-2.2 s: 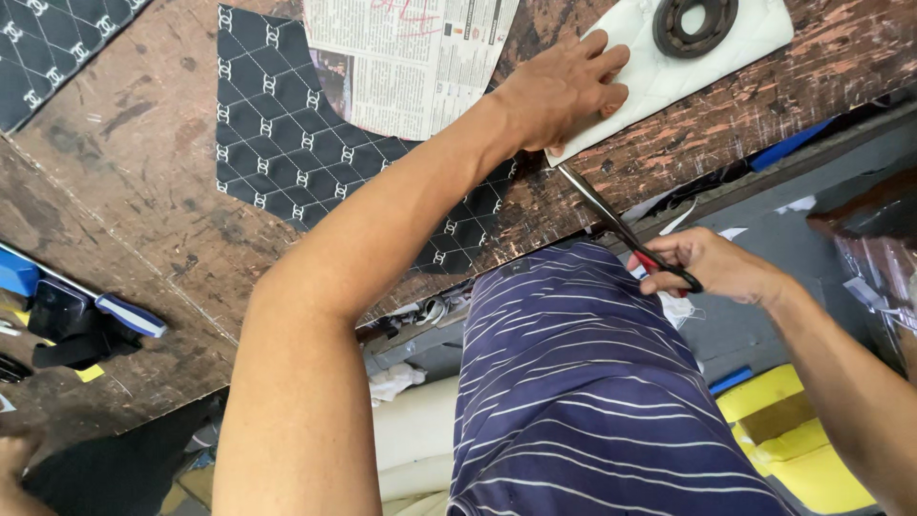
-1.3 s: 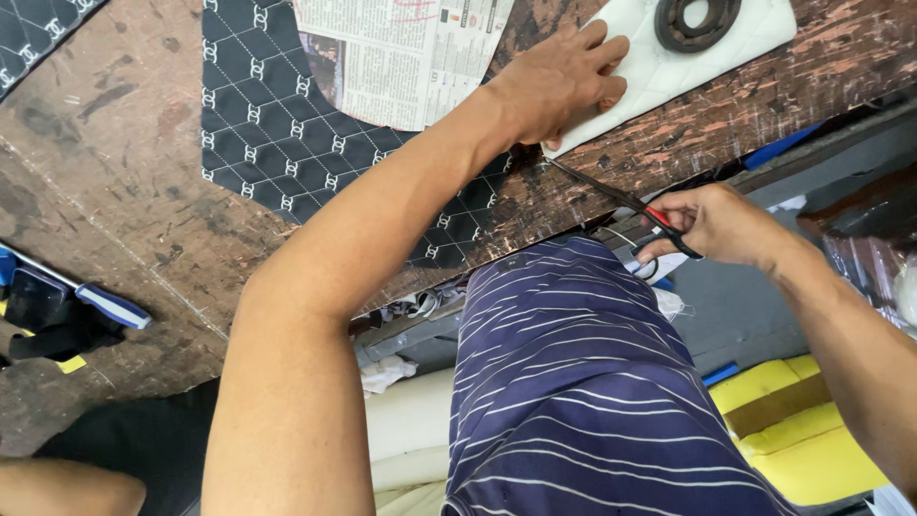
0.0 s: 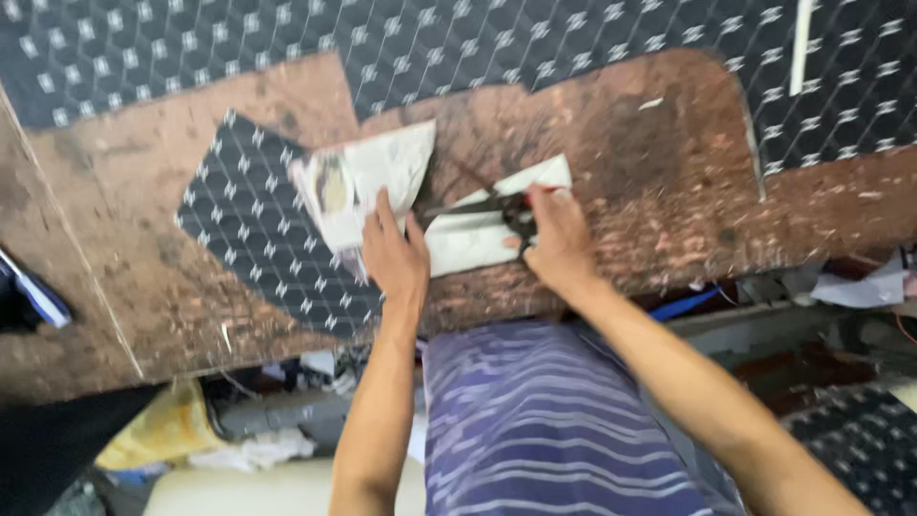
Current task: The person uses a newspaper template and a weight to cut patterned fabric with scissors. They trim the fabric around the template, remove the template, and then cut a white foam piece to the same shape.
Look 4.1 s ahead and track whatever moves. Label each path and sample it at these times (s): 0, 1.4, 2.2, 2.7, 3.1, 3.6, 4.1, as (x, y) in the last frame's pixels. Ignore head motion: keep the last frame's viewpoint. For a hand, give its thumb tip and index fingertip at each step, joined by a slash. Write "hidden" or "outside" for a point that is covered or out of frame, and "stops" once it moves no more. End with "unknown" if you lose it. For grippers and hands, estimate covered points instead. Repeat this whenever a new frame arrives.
red-handled scissors: (502, 208) outside outside outside stops
newspaper template: (361, 183) (781, 38) outside hidden hidden hidden hidden
dark metal ring weight: (521, 216) outside outside stops
white marking pencil: (801, 46) (801, 46) (801, 46) (801, 46) (801, 46) (801, 46) (802, 26)
left hand: (408, 218)/(381, 190) (825, 93)/(799, 59) outside outside outside (783, 179)/(750, 180) (554, 219)/(503, 248)
right hand: (509, 239)/(530, 193) outside outside outside unknown

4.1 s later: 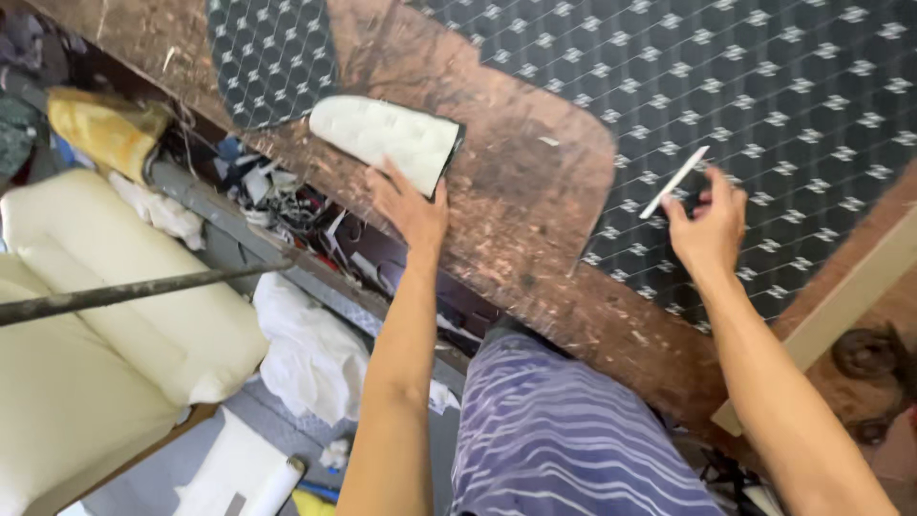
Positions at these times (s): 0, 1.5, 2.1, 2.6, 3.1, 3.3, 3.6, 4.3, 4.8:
foam-backed fabric piece: (390, 139) (713, 239) (709, 241) (708, 249) (710, 252) (714, 247) (718, 246) (717, 248) (727, 253)
white marking pencil: (673, 182) outside stops
left hand: (437, 181)/(379, 161) (690, 324)/(717, 287) (675, 316)/(687, 278) (666, 314)/(680, 279) (628, 287)/(637, 257) (626, 282)/(634, 255) (664, 245)/(672, 215) (725, 231)/(742, 203) (713, 224)/(729, 195)
right hand: (668, 203)/(707, 174) (801, 318)/(809, 319) (748, 324)/(771, 319) (743, 330)/(769, 322) (745, 326)/(769, 323) (744, 323)/(768, 322) (758, 310)/(773, 316) (759, 229)/(784, 209) (770, 242)/(765, 229)

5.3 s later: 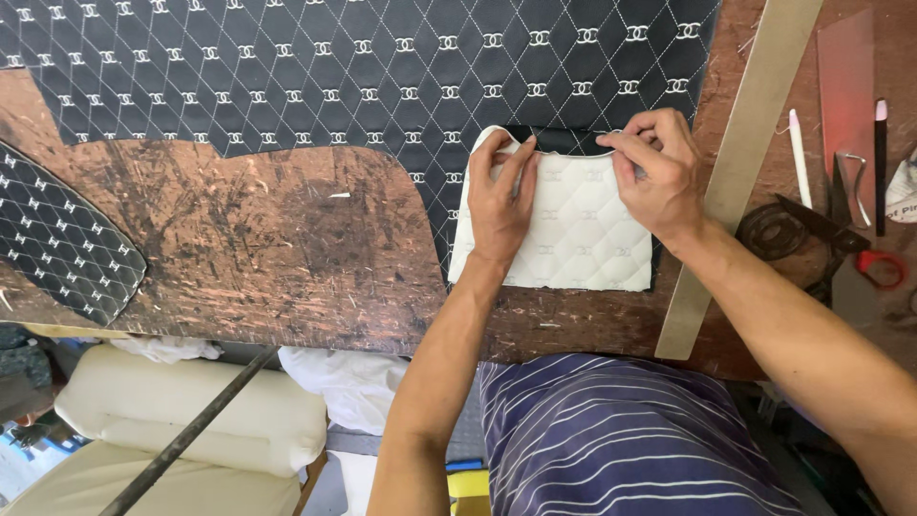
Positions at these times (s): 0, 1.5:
foam-backed fabric piece: (556, 212) (557, 184)
left hand: (536, 158)/(532, 137) (489, 176)/(472, 147)
right hand: (619, 149)/(602, 138) (563, 259)/(572, 203)

